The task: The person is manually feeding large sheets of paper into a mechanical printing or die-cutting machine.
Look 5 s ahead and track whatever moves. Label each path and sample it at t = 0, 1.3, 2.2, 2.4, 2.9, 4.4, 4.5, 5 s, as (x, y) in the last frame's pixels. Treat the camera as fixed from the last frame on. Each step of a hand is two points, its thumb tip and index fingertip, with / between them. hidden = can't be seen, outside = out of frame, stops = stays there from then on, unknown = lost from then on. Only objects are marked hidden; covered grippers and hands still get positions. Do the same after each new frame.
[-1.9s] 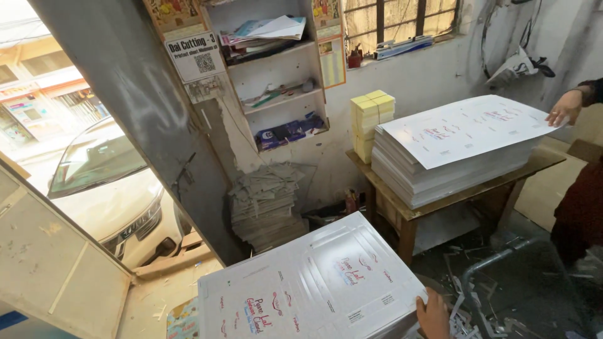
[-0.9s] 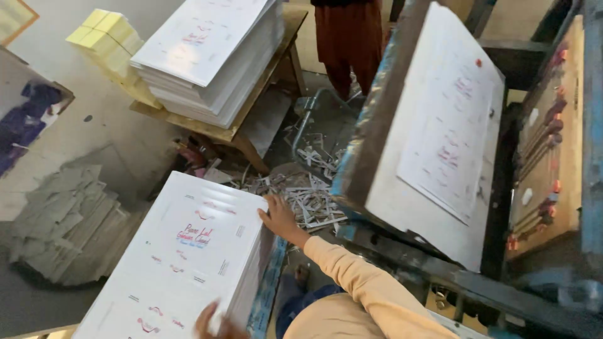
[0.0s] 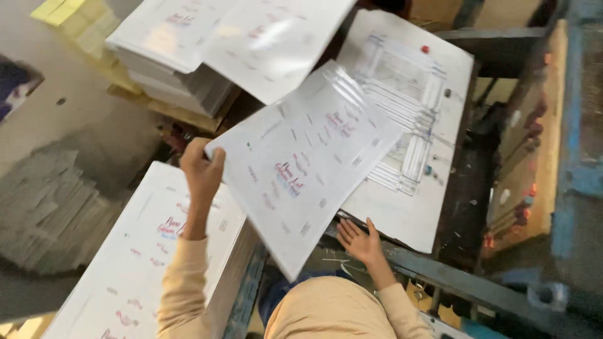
white printed sheet: (306, 155) (147, 304) (150, 300) (153, 280) (153, 280) hidden hidden hidden
white printed sheet: (175, 4) (175, 4) hidden hidden hidden (143, 309) (147, 301) (125, 304)
left hand: (220, 151)/(216, 146) outside outside outside outside/(368, 288) outside outside outside
right hand: (367, 220)/(348, 221) (266, 201)/(268, 193) (259, 204)/(260, 196) (265, 205)/(261, 198) (309, 282)/(307, 264) (274, 211)/(281, 197) (272, 209)/(278, 193) (266, 192)/(268, 179)

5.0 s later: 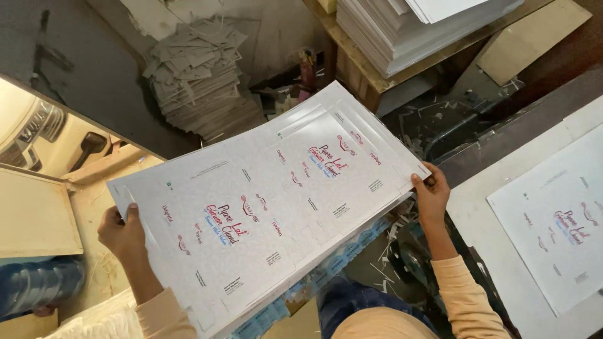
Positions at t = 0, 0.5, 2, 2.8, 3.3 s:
white printed sheet: (273, 198) (275, 205) (329, 169) (329, 169) hidden
white printed sheet: (561, 217) (561, 217) (561, 217) (508, 180) (291, 196)
left hand: (132, 207)/(127, 211) (164, 221)/(139, 219) outside/(562, 319) (419, 143)/(414, 141) (116, 223)/(116, 216)
right hand: (413, 174)/(421, 163) (399, 182)/(406, 175) (427, 283)/(429, 277) (478, 277)/(451, 265) (428, 206)/(427, 200)

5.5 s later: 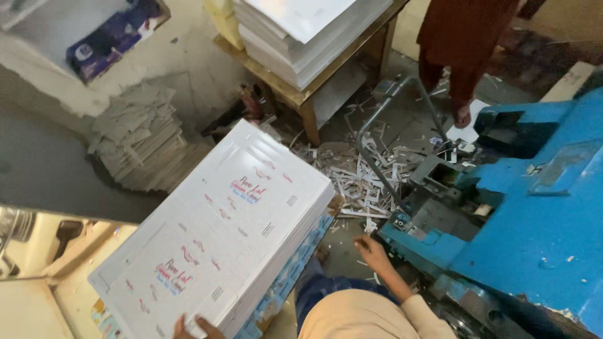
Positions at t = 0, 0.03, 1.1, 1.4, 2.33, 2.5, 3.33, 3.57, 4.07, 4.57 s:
white printed sheet: hidden hidden (463, 158) (354, 188) (210, 243) (195, 242) (201, 232) (205, 237) (248, 217) (248, 217)
left hand: (198, 317)/(183, 316) (214, 301)/(203, 298) (358, 161)/(348, 161) (227, 186)/(225, 188) (112, 301)/(105, 300) (96, 294)/(87, 292) (124, 278)/(96, 285) (123, 282)/(96, 291) unknown
right hand: (356, 245)/(355, 241) (358, 250)/(357, 245) (434, 274)/(416, 268) (407, 219)/(388, 220) (350, 188)/(353, 176) (346, 185)/(348, 173) (337, 184)/(342, 178) (331, 184)/(337, 177) (362, 234)/(362, 226) (375, 259)/(379, 251)

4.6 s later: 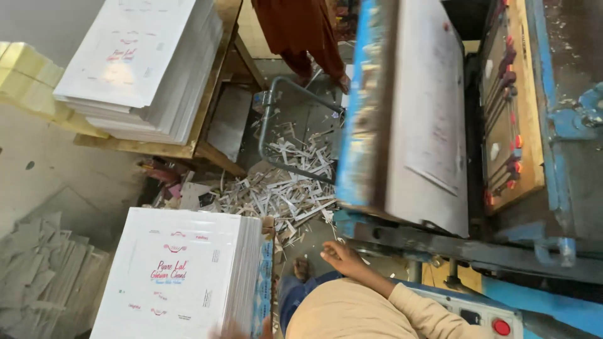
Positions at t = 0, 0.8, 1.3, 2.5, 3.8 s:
white printed sheet: (433, 118) (337, 107) (151, 315) (162, 336) (163, 325)
left hand: (276, 303)/(246, 299) (263, 137)/(260, 133) outside outside outside
right hand: (321, 256)/(323, 246) (386, 220)/(372, 225) (296, 213)/(292, 209) (241, 216)/(239, 201) (252, 221)/(242, 202)

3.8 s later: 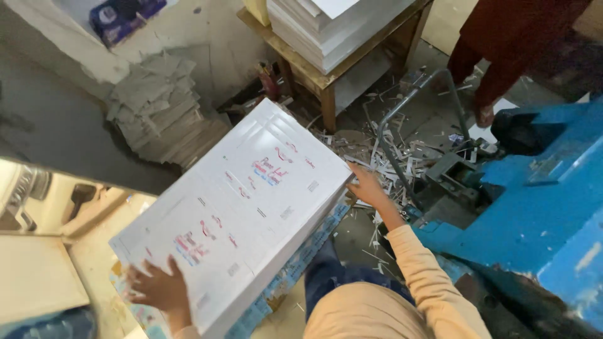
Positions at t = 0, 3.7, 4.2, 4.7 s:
right hand: (346, 185)/(348, 164) (435, 290)/(444, 296) (428, 286)/(438, 292) (417, 297)/(428, 300)

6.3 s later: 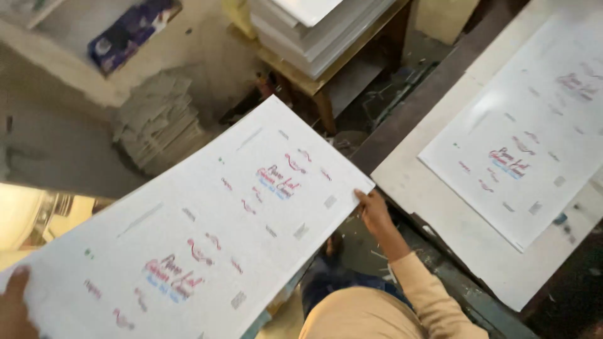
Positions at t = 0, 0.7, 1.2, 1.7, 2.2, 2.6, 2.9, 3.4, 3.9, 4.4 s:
white printed sheet: (207, 235) (178, 249) (173, 248) (281, 195) (281, 195) (281, 195) (281, 195) (281, 195) hidden hidden
white printed sheet: (528, 132) (528, 132) (528, 132) (528, 132) (528, 132) (518, 121) (481, 144) (346, 216) (219, 244) (218, 234)
left hand: (35, 270)/(6, 261) (109, 271)/(96, 270) (125, 274)/(117, 274) (225, 251)/(214, 242) (442, 194)/(437, 171) (420, 148)/(412, 153) (374, 128)/(369, 127) (126, 293)/(118, 288) unknown
right hand: (356, 188)/(354, 184) (339, 190)/(344, 177) (338, 190)/(346, 177) (343, 183)/(345, 181) (335, 182)/(341, 181) (448, 274)/(435, 271) (470, 256)/(442, 247) (423, 210)/(420, 223) (367, 178)/(364, 172) (333, 175)/(338, 163)

